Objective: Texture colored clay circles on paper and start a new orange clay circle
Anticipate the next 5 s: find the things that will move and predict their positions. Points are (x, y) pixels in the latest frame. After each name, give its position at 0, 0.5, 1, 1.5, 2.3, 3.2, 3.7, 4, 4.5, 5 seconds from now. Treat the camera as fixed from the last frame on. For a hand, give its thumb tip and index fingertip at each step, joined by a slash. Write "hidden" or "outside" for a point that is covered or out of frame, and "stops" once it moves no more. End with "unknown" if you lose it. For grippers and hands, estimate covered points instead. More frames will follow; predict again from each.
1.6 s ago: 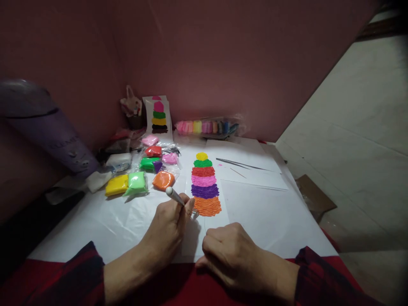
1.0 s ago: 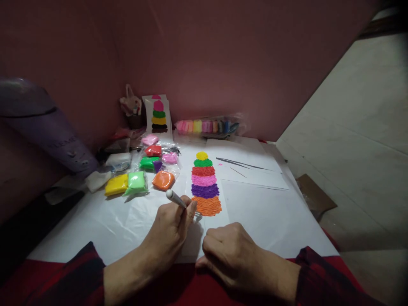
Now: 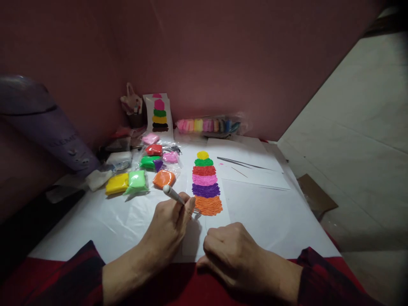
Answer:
white pronged clay texturing tool: (180, 201) (182, 200) (180, 198) (175, 196) (176, 197) (178, 199) (187, 205) (187, 203) (177, 196) (176, 197)
left hand: (193, 199)/(190, 218) (194, 199)/(191, 217) (189, 198)/(185, 214) (187, 196)/(185, 212) (189, 196)/(187, 213) (192, 199)/(189, 218) (203, 204)/(198, 223) (197, 202)/(194, 220) (187, 196)/(186, 212) (188, 196)/(187, 211)

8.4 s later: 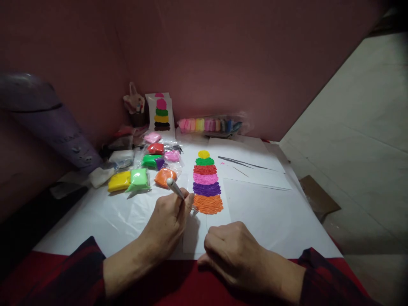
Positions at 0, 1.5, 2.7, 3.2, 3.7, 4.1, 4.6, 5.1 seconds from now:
left hand: (192, 195)/(189, 212) (189, 193)/(185, 210) (188, 192)/(186, 206) (186, 191)/(184, 205) (189, 193)/(186, 209) (185, 189)/(184, 203) (188, 188)/(189, 202) (189, 186)/(188, 200)

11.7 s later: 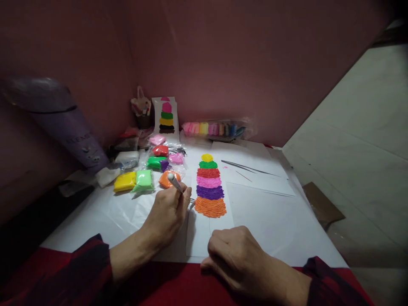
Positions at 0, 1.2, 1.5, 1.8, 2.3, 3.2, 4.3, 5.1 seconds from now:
white pronged clay texturing tool: (180, 190) (183, 192) (180, 189) (183, 192) (181, 190) (180, 190) (205, 275) (242, 198)
left hand: (190, 189)/(190, 203) (192, 191)/(189, 206) (190, 189)/(188, 204) (192, 192)/(188, 208) (190, 190)/(186, 206) (189, 190)/(188, 204) (222, 251)/(221, 259) (212, 258)/(219, 261)
right hand: (202, 259)/(216, 262) (202, 259)/(216, 262) (203, 260)/(216, 263) (202, 261)/(216, 262) (203, 261)/(216, 262) (202, 259)/(215, 261) (219, 246)/(209, 242) (224, 209)/(222, 214)

